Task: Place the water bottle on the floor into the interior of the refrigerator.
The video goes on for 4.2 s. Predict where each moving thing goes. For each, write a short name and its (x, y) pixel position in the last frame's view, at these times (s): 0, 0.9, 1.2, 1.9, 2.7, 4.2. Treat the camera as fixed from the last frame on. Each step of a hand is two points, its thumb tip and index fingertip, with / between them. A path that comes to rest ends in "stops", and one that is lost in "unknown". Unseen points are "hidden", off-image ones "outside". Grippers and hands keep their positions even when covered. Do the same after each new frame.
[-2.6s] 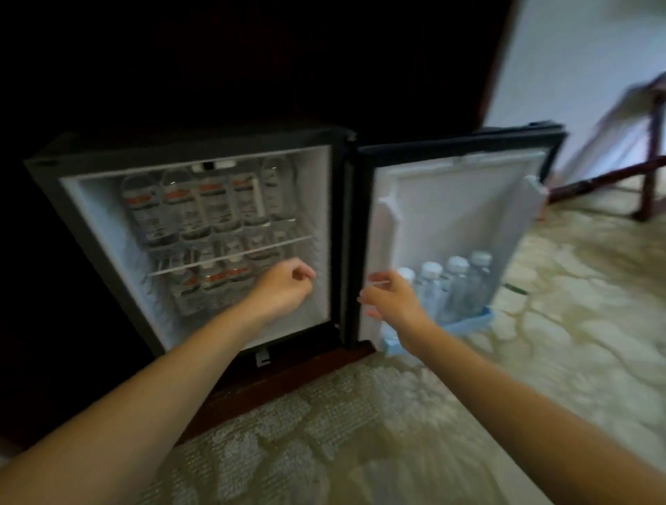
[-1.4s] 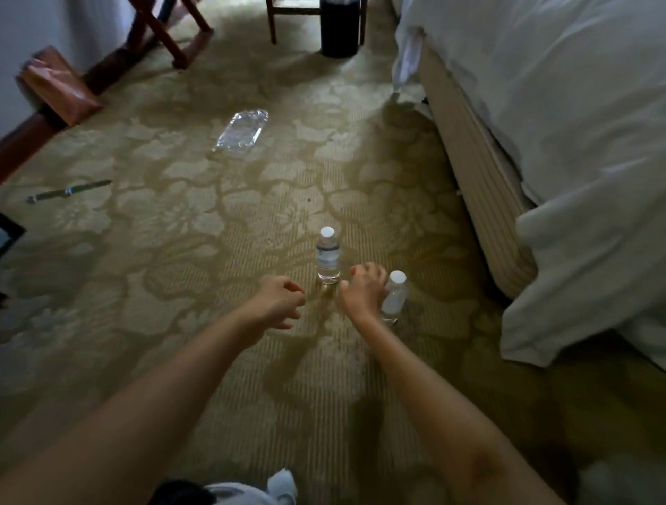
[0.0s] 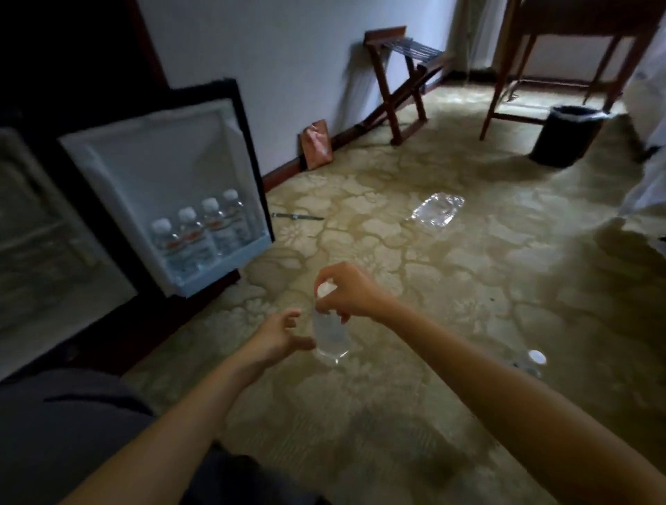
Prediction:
clear water bottle with white cap: (330, 326) outside outside (30, 276) (17, 271) (17, 271)
left hand: (318, 345)/(303, 312) (17, 297)/(5, 288) (9, 298)/outside (18, 307)/(22, 303) outside (449, 334)/(453, 344)
right hand: (314, 305)/(312, 292) (53, 301)/(36, 280) (23, 339)/(9, 321) (49, 309)/(57, 291) (53, 307)/(69, 289) (487, 348)/(501, 336)

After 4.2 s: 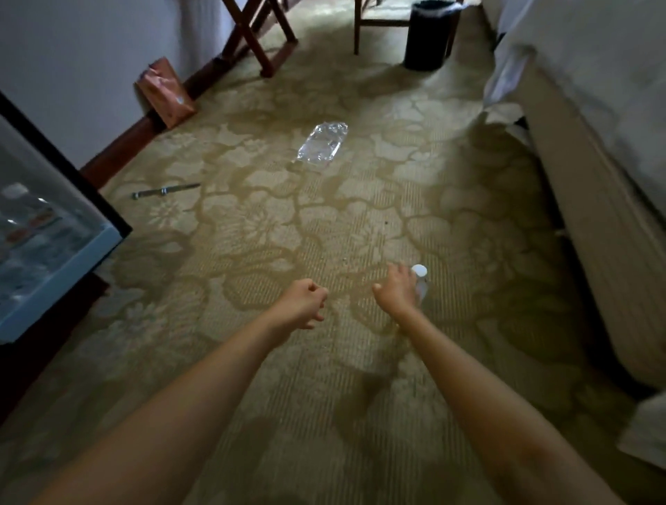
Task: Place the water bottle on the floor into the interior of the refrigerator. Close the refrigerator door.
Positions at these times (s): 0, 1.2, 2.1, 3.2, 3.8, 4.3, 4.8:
clear water bottle with white cap: (418, 285) (181, 345) outside outside outside stops
mini fridge door: (42, 229) (42, 229) (42, 229) (42, 229) (42, 229) (42, 229) outside
left hand: (324, 287)/(328, 296) (188, 357)/(180, 328) outside outside outside outside outside
right hand: (375, 282)/(388, 264) (186, 325)/(187, 318) outside outside outside outside outside

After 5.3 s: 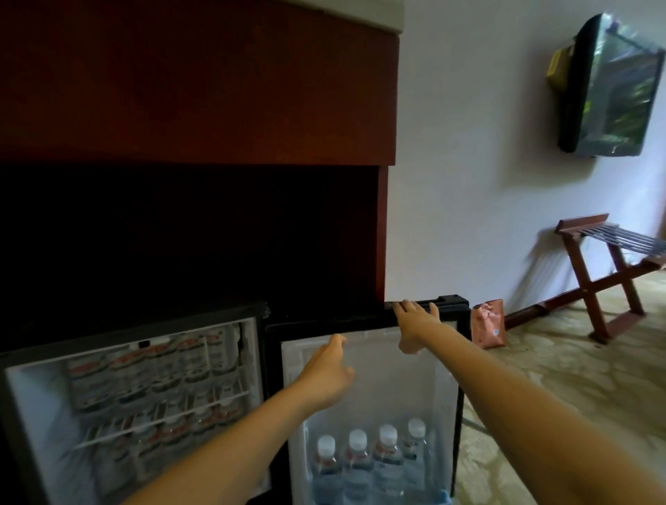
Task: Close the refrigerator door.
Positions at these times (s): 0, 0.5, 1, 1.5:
mini fridge door: (369, 406) (372, 491) outside (176, 487)
left hand: (351, 362)/(344, 329) (322, 435)/(312, 385) outside/(140, 498) outside
right hand: (416, 345)/(396, 300) (392, 382)/(398, 378) (201, 476)/(169, 462) (56, 446)/(25, 401)

